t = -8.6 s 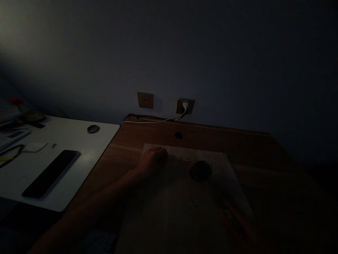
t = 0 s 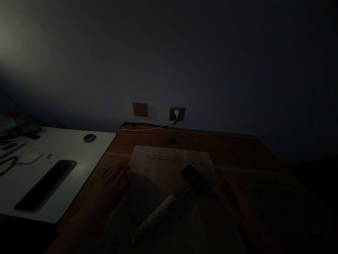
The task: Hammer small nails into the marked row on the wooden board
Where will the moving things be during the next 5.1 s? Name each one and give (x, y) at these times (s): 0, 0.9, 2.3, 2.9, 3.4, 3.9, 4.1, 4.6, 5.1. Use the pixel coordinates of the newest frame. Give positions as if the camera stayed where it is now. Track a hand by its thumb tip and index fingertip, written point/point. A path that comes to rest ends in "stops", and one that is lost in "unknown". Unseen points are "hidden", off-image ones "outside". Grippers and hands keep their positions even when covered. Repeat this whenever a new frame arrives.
left hand: (125, 182)/(131, 173) (148, 156)/(152, 159) (156, 154)/(155, 156) (158, 158)/(158, 156) (162, 154)/(160, 156) (163, 152)/(161, 157) (163, 158)/(166, 159) unknown
right hand: (215, 186)/(213, 178) (201, 156)/(202, 160) (186, 158)/(189, 160) (178, 157)/(183, 160) (186, 144)/(188, 150) (174, 159)/(172, 158) (177, 154)/(177, 155) (169, 157)/(170, 161) (169, 157)/(165, 155)

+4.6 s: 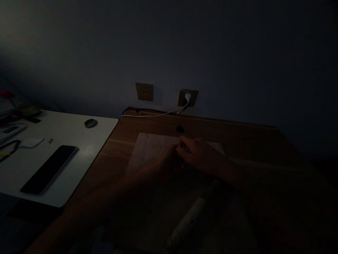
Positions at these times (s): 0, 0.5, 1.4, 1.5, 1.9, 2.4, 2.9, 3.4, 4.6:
light wooden board: (177, 186) (177, 186) (178, 187) (178, 187) (168, 184) (145, 177) (141, 174) (128, 168) (176, 190)
bunch of small metal nails: (180, 153) (180, 155) (181, 168) stops
right hand: (178, 147)/(179, 152) (180, 149)/(174, 146) (245, 204)/(243, 199) (244, 204)/(243, 200) (228, 199)/(226, 195) (192, 189)/(191, 188) (187, 193)/(187, 189) (167, 190)/(165, 184) (254, 196)/(252, 194)

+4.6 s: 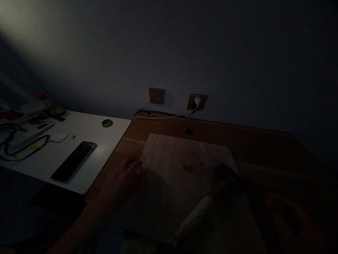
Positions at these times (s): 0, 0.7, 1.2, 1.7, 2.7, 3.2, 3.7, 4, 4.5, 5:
black-headed hammer with pale handle: (210, 199) (232, 202) (235, 192) (238, 184) (241, 185) (242, 185) (241, 185) (246, 182) (236, 174) (241, 180)
left hand: (139, 174)/(143, 165) (195, 153)/(197, 150) (198, 150)/(199, 154) (199, 153)/(202, 151) (212, 154)/(215, 156) (211, 154)/(215, 156) (213, 155)/(217, 155) (213, 158)/(218, 150) (212, 155)/(217, 148) (204, 158)/(210, 152)
right hand: (264, 198)/(262, 198) (230, 218)/(229, 204) unknown

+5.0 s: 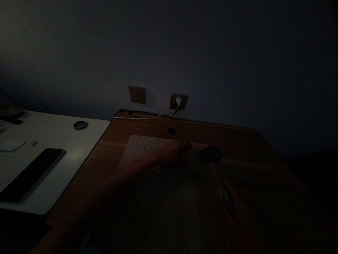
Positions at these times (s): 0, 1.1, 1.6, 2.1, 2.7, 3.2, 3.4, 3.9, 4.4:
black-headed hammer with pale handle: (218, 176) (218, 184) (218, 184) (213, 179) (207, 172) (208, 187) stops
left hand: (185, 159)/(190, 152) (184, 152)/(189, 152) (184, 153)/(188, 154) (185, 153)/(191, 145) (181, 154)/(186, 147) (167, 165)/(169, 167) (170, 160)/(172, 163) (177, 152)/(181, 151) (175, 152)/(180, 151)
right hand: (216, 189)/(218, 179) (218, 198)/(222, 190) (217, 199)/(222, 188) unknown

